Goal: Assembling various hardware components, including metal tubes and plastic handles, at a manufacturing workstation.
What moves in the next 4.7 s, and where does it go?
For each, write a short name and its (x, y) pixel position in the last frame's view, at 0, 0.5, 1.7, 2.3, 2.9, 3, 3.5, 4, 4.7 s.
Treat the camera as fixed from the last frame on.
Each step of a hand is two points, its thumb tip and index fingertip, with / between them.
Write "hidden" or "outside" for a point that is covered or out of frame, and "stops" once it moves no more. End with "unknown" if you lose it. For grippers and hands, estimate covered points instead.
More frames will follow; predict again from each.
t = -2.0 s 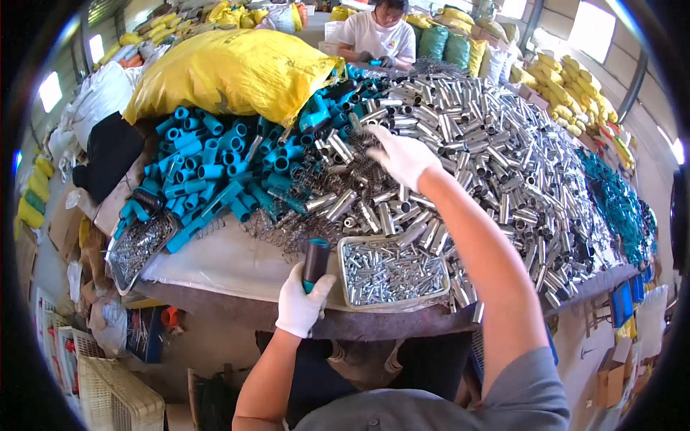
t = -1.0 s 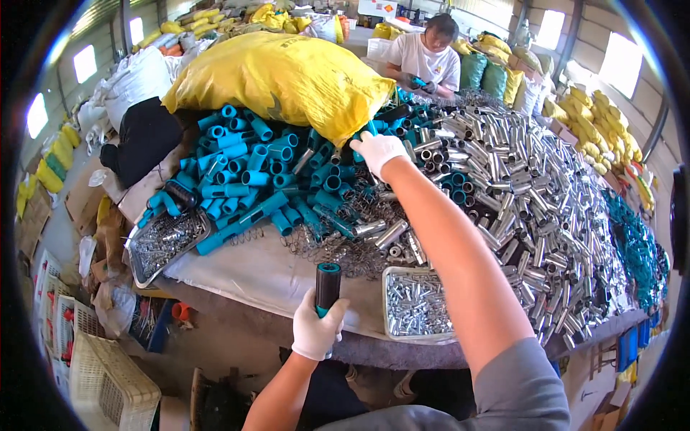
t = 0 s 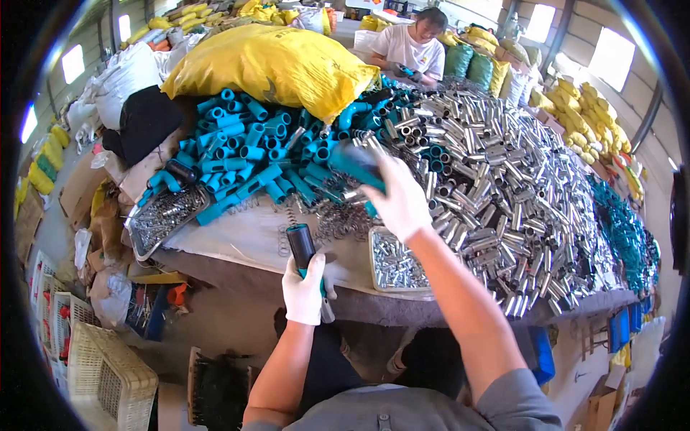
teal tool barrel with black grip and metal tip: (303, 252) (370, 301) (373, 390) (384, 402) (385, 362) (387, 362) (391, 367) (378, 338) (376, 371)
teal pistol-grip handle: (358, 167) (421, 290) (445, 364) (430, 381) (447, 352) (451, 346) (448, 359) (431, 325) (431, 372)
thin coil spring: (291, 215) (379, 278) (407, 381) hidden hidden hidden hidden hidden hidden
left hand: (328, 255)/(324, 253) (387, 314)/(375, 302) (376, 404)/(371, 384) (383, 422)/(384, 414) (375, 370)/(379, 353) (380, 366)/(381, 350) (386, 370)/(384, 353) (386, 356)/(380, 341) (374, 381)/(373, 364)
right hand: (372, 191)/(381, 162) (417, 309)/(435, 281) (452, 380)/(450, 357) (438, 379)/(438, 375) (466, 324)/(454, 308) (466, 304)/(453, 294) (468, 312)/(450, 293) (479, 322)/(459, 301) (438, 368)/(427, 355)

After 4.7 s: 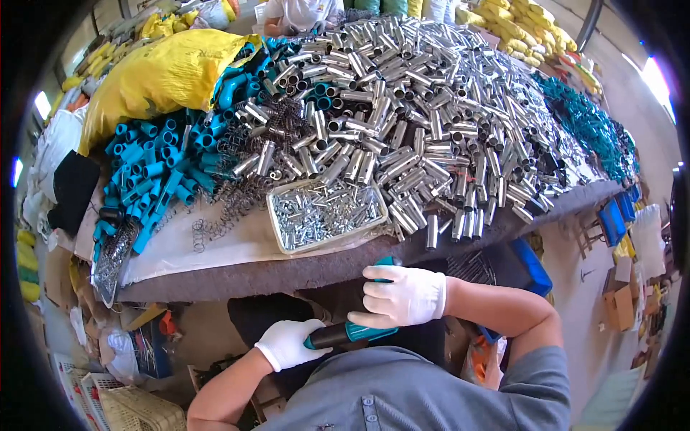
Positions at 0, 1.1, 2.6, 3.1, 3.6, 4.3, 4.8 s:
teal tool barrel with black grip and metal tip: (327, 337) (335, 297) (274, 269) (278, 274) (271, 267) (274, 271) (271, 265)
teal pistol-grip handle: (372, 326) (345, 333) (296, 302) (301, 298) (292, 292) (300, 296) (291, 289)
left hand: (328, 348)/(322, 331) (325, 277)/(337, 261) (260, 255)/(284, 241) (266, 262)/(283, 261) (256, 255)/(286, 242) (260, 255)/(280, 246) (252, 254)/(282, 242)
right hand: (381, 319)/(359, 308) (418, 189)/(419, 184) (261, 115)/(266, 102) (244, 103)/(249, 87) (292, 89)/(294, 83) (294, 66)/(303, 68) (309, 61)/(311, 59)

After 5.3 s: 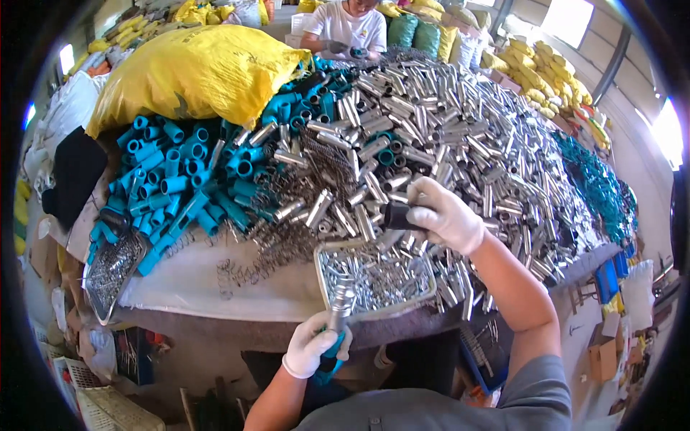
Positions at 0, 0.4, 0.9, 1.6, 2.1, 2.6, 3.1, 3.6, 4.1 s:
teal tool barrel with black grip and metal tip: (332, 343) (361, 374) (375, 393) (402, 388) (405, 382) (334, 397) (372, 374) (373, 375) hidden
teal pistol-grip handle: (323, 374) (321, 387) (318, 401) (331, 406) (360, 409) (390, 411) (392, 385) (384, 385) (358, 370)
black ribbed sleeve: (402, 217) (404, 363) (422, 384) (436, 382) (427, 372) (287, 385) hidden hidden hidden
left hand: (331, 337)/(347, 325) (378, 377)/(383, 366) (395, 395)/(394, 381) (419, 396)/(418, 387) (417, 389)/(413, 378) (272, 358)/(276, 363) (351, 349)/(351, 357) (366, 354)/(364, 362) (351, 349)/(340, 342)
right hand: (408, 209)/(408, 197) (439, 358)/(411, 368) (435, 363)/(425, 329) (460, 395)/(435, 364) (444, 351)/(430, 354) (386, 420)/(378, 397) (388, 397)/(388, 378) (385, 390)/(383, 374) (366, 374)/(366, 366)

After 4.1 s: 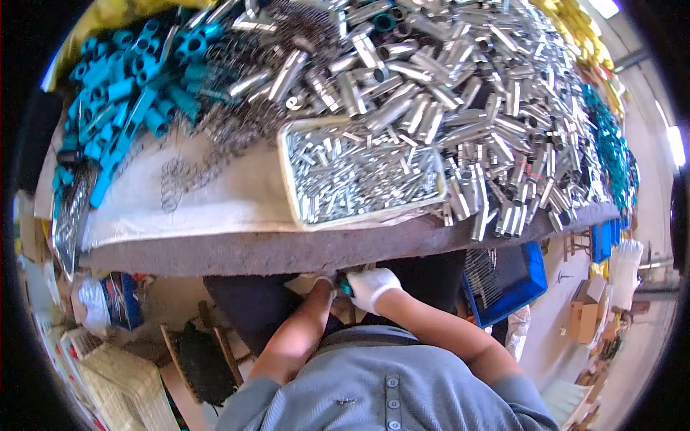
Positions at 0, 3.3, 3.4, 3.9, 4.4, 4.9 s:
steel tube with stepped end: hidden hidden hidden (382, 101) (334, 141) (357, 213)
flat slotted metal strip: hidden hidden hidden (537, 51) (435, 169) (416, 236)
left hand: (339, 259)/(327, 251) (297, 217)/(293, 188) (293, 215)/(290, 190) (395, 134)/(390, 97) (315, 133)/(326, 122) (326, 201)/(341, 183)
right hand: (353, 294)/(354, 284) (501, 57)/(493, 53) (544, 61)/(532, 48) (540, 57)/(530, 52) (452, 188)/(454, 160) (421, 245)/(424, 229)

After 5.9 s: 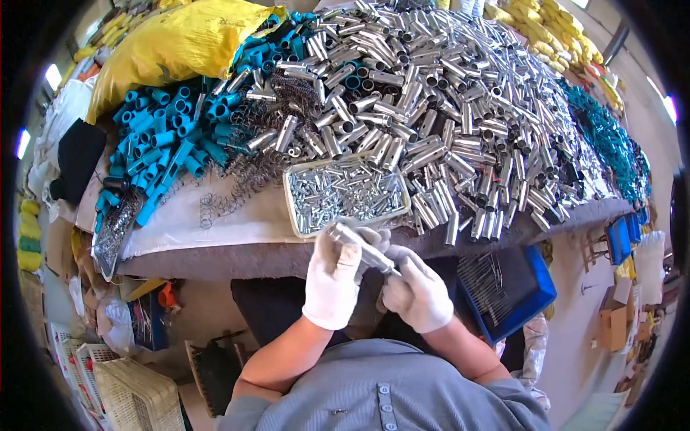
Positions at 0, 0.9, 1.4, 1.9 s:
steel tube with stepped end: (360, 247) (405, 295) (391, 301) (384, 303)
flat slotted metal strip: (388, 268) (415, 279) (406, 283) (399, 283)
left hand: (352, 243)/(356, 222) (404, 284)/(410, 288) (397, 289)/(400, 283) (388, 291)/(392, 282)
right hand: (406, 261)/(387, 255) (430, 270)/(417, 266) (474, 290)/(478, 292) (475, 286)/(478, 289)

